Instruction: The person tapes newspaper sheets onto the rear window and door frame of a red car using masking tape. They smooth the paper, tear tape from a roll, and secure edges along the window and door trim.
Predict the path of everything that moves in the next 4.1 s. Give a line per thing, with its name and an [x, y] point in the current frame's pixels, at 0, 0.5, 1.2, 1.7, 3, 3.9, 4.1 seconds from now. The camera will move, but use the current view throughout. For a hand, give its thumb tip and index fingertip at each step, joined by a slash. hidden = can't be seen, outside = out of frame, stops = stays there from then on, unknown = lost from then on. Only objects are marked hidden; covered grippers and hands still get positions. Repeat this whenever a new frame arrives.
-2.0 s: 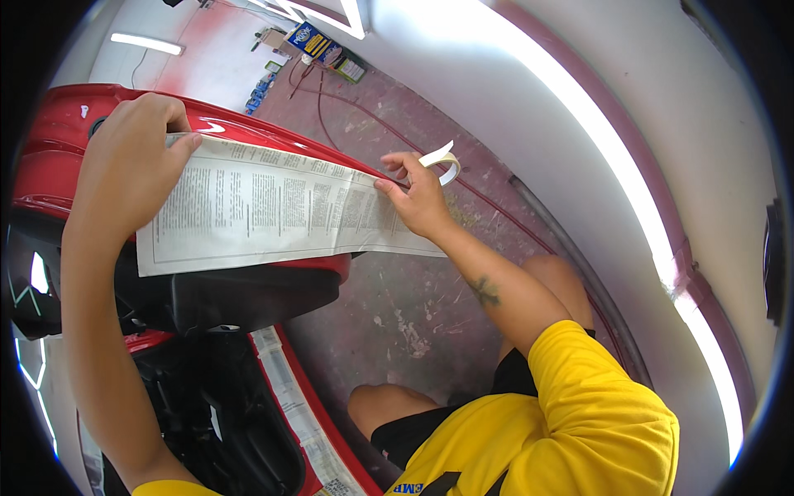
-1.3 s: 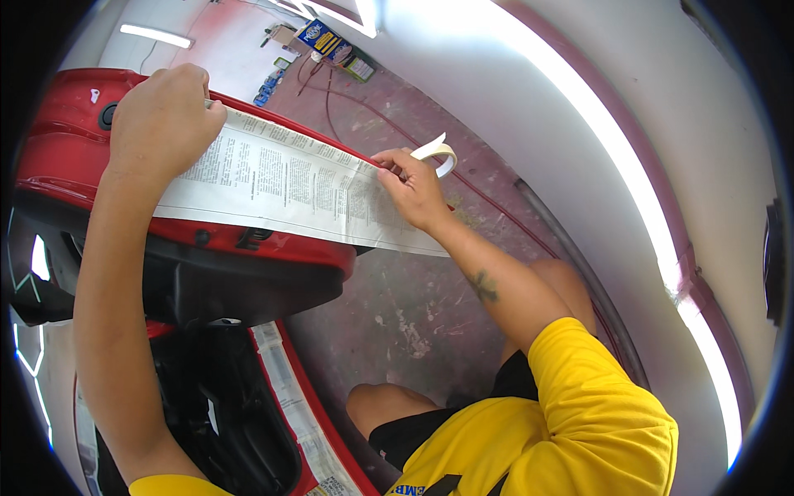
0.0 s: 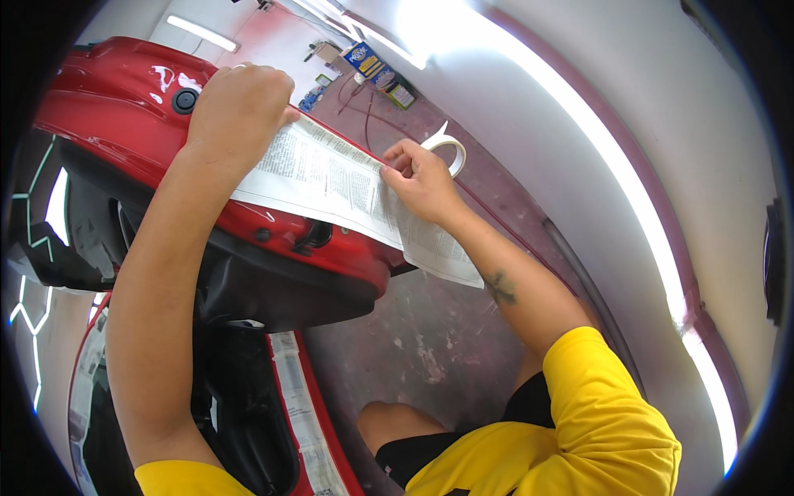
masking tape roll: [444, 157] [411, 131] [410, 130] [412, 127] [497, 202] [476, 339] [474, 349]
long newspaper strip: [347, 192] [352, 181] [353, 178] [353, 176] [353, 182] [417, 205] [417, 205]
left hand: [290, 108]/[273, 100] [291, 108]/[272, 101] [262, 100]/[240, 99] [250, 85]/[222, 84] [313, 242]/[300, 183] [460, 346]/[458, 331] [457, 357]/[457, 354]
right hand: [381, 168]/[384, 166] [340, 144]/[353, 152] [340, 145]/[358, 153] [342, 144]/[359, 151] [462, 221]/[464, 218] [474, 360]/[468, 309] [473, 360]/[463, 327]

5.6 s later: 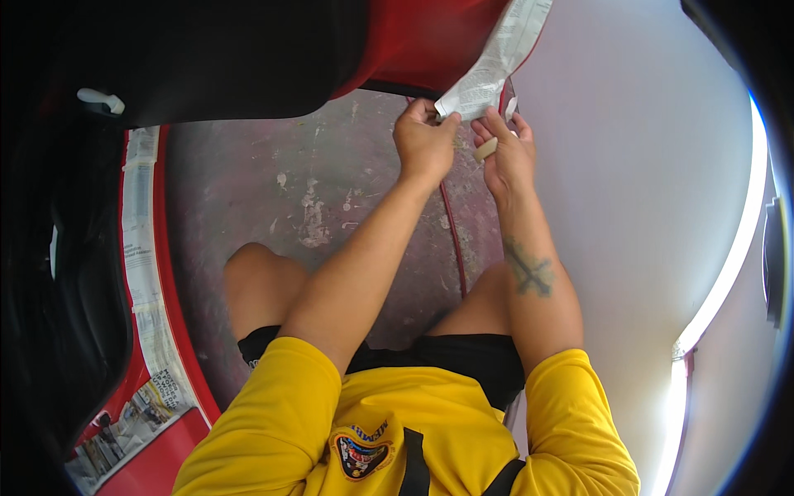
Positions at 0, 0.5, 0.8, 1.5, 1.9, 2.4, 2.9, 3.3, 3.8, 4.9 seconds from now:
masking tape roll: [493, 146] [509, 128] [542, 147] [511, 120] [513, 120] [528, 117] [489, 180] [501, 176] [496, 178] [419, 196]
long newspaper strip: [499, 56] [489, 57] [508, 44] [485, 70] [485, 72] [476, 69] [489, 64] hidden hidden hidden
left hand: [460, 115]/[451, 109] [450, 92]/[421, 82] [446, 90]/[414, 95] [451, 95]/[433, 82] [448, 95]/[438, 86] [441, 84]/[434, 85] [421, 81]/[427, 88] [448, 149]/[440, 134] [478, 192]/[476, 162] [394, 196]/[393, 196]
right hand: [490, 110]/[511, 114] [474, 101]/[517, 108] [486, 102]/[544, 104] [453, 94]/[461, 95] [456, 88]/[467, 95] [460, 95]/[479, 117] [467, 180]/[495, 154] [491, 197]/[545, 154] [470, 196]/[515, 142] [421, 222]/[430, 150]

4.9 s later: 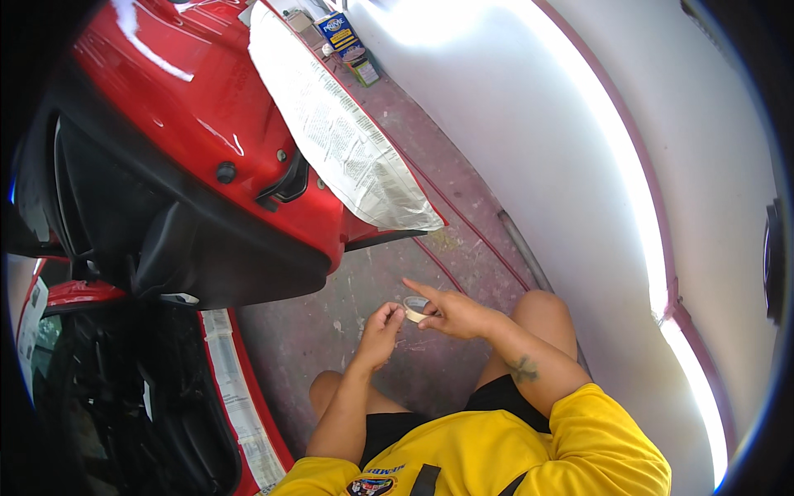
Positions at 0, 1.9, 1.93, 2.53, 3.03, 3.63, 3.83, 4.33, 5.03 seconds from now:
masking tape roll: [417, 309] [403, 229] [403, 231] [403, 233] [437, 173] [419, 289] [415, 296] [419, 321] [474, 173]
long newspaper strip: [337, 134] [333, 114] [332, 116] [336, 120] [326, 111] [334, 127] stops
left hand: [404, 314]/[404, 315] [352, 183]/[351, 182] [351, 185]/[349, 184] [352, 188]/[345, 181] [354, 190]/[346, 181] [408, 323]/[395, 287] [410, 328]/[397, 291] [396, 329]/[389, 312] [333, 270]/[312, 281]
right hand: [422, 327]/[405, 277] [361, 207]/[356, 212] [359, 207]/[354, 213] [351, 205]/[363, 233] [352, 196]/[387, 189] [422, 322]/[444, 247] [421, 330]/[421, 268] [424, 355]/[399, 308] [462, 181]/[447, 170]

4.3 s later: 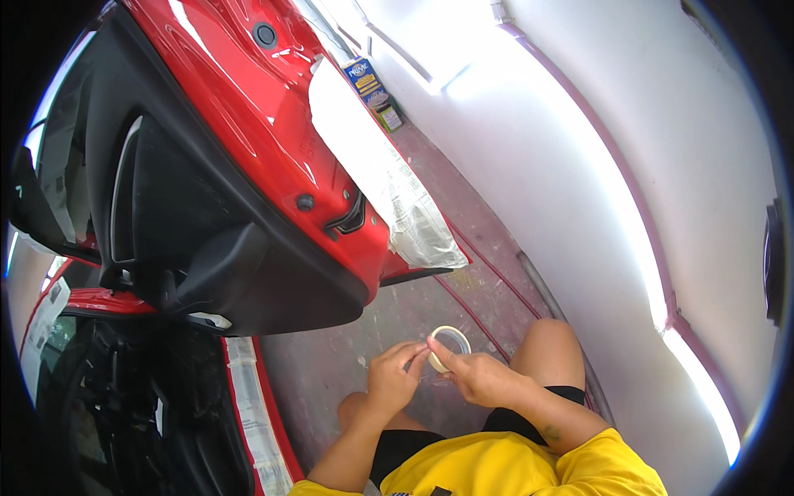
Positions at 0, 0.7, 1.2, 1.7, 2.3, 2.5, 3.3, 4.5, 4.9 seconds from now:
masking tape roll: [448, 348] [497, 216] [454, 111] [398, 69] [405, 77] hidden hidden hidden hidden
long newspaper strip: [378, 171] [378, 171] [371, 164] [370, 172] [375, 174] [383, 172] [84, 251] hidden hidden
short strip of masking tape: hidden [393, 266] [398, 90] [336, 71] [304, 87] [311, 81] hidden hidden hidden
left hand: [427, 357]/[421, 341] [385, 294]/[369, 302] [400, 221]/[400, 184] [361, 209]/[334, 132] [355, 213]/[330, 132] [355, 209]/[333, 136] [102, 253]/[77, 223] unknown
right hand: [452, 381]/[431, 336] [488, 223]/[475, 214] [406, 104]/[410, 97] [332, 76]/[330, 84] [304, 87]/[344, 68] [306, 78]/[329, 71] [487, 192]/[495, 183] [397, 454]/[402, 448] [350, 478]/[354, 472]

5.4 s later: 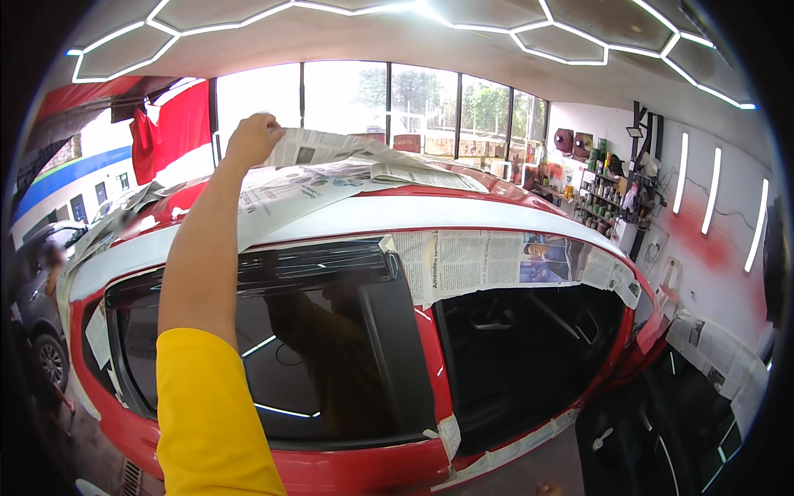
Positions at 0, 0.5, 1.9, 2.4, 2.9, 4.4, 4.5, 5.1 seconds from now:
masking tape roll: hidden [686, 111] outside [489, 477] [508, 405] hidden hidden [385, 412]
newspaper sheet with dark photos: [325, 149] [430, 40] outside outside outside [218, 421] [220, 424] outside
torn newspaper piece: hidden hidden outside outside outside [426, 158] [429, 160] hidden
left hand: [285, 133]/[277, 131] outside outside outside outside [185, 392]/[180, 392] [198, 397]/[194, 396] [280, 464]/[273, 456]
right hand: [545, 484]/[552, 480] [605, 100]/[623, 53] outside outside/[503, 488] [484, 481]/[457, 433] [449, 136]/[463, 138] [441, 137]/[457, 137] [342, 455]/[344, 413]

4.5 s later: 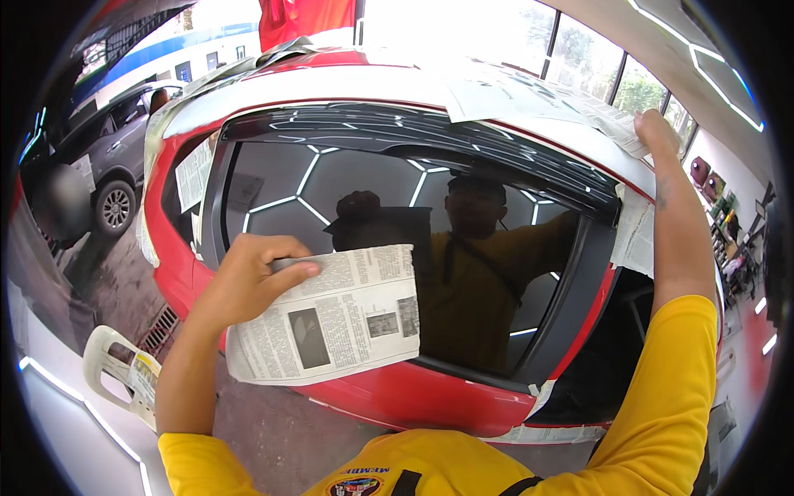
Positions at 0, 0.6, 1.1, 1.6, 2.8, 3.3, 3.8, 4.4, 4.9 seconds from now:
masking tape roll: hidden [550, 355] outside outside [526, 231] [532, 242] [474, 262] [536, 277] [538, 286]
newspaper sheet with dark photos: [329, 314] [379, 423] outside outside [388, 244] [382, 239] [388, 240] stops
left hand: [310, 270]/[301, 267] [375, 376]/[370, 364] outside [463, 472]/[462, 468] [306, 200]/[324, 192] [396, 258]/[404, 209] [405, 258]/[417, 212] [361, 240]/[358, 192] [398, 264]/[405, 213]
right hand: [632, 108]/[641, 116] [488, 391]/[518, 344] outside outside [482, 247]/[473, 235] [481, 249]/[475, 234] [415, 255]/[428, 216] [473, 266]/[484, 243] [470, 271]/[502, 250]

